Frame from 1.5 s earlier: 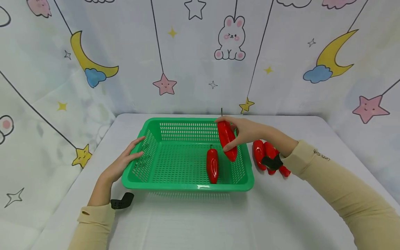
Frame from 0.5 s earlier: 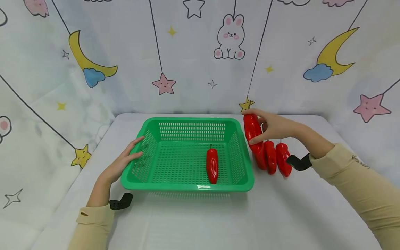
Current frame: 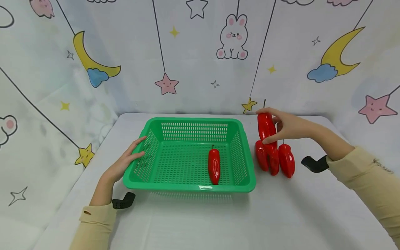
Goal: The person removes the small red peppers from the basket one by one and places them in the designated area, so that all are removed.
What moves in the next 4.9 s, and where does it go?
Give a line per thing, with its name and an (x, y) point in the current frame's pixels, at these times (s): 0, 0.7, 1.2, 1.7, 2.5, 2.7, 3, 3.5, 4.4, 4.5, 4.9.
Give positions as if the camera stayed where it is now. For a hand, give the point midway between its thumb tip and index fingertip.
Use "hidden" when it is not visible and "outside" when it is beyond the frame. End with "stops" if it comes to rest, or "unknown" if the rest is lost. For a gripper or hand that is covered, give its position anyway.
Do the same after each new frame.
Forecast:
small red pepper: (267, 131) (283, 130) (290, 135) (297, 135) (302, 143) (302, 145) (303, 148) (304, 153) (302, 160) stops
right hand: (263, 128) (280, 127) (286, 130) (293, 131) (298, 139) (299, 141) (300, 144) (300, 149) (297, 157) stops

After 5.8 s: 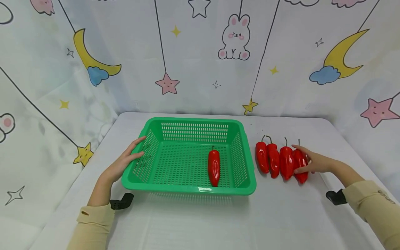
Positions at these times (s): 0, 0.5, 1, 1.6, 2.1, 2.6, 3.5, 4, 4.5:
right hand: (296, 159) (300, 157) (302, 154) (297, 149) (289, 148) (281, 145) (257, 143) (247, 141) (240, 139)

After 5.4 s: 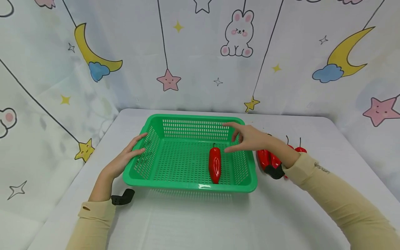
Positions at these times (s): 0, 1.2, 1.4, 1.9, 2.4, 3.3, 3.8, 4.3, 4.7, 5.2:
small red pepper: (215, 165) (215, 165) (215, 165) (215, 165) (215, 165) (217, 166) (217, 164) (219, 159) (222, 157) (228, 155)
right hand: (225, 138) (212, 149) (211, 152) (209, 158) (209, 160) (209, 164) (209, 161) (211, 155) (214, 154) (220, 151)

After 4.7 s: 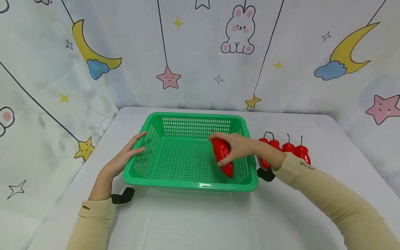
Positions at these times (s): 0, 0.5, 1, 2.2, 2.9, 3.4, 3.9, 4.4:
small red pepper: (223, 156) (229, 154) (239, 152) (268, 147) (291, 145) (302, 145) (309, 146) (317, 146)
right hand: (214, 152) (220, 149) (230, 146) (260, 142) (284, 140) (296, 140) (306, 140) (313, 141)

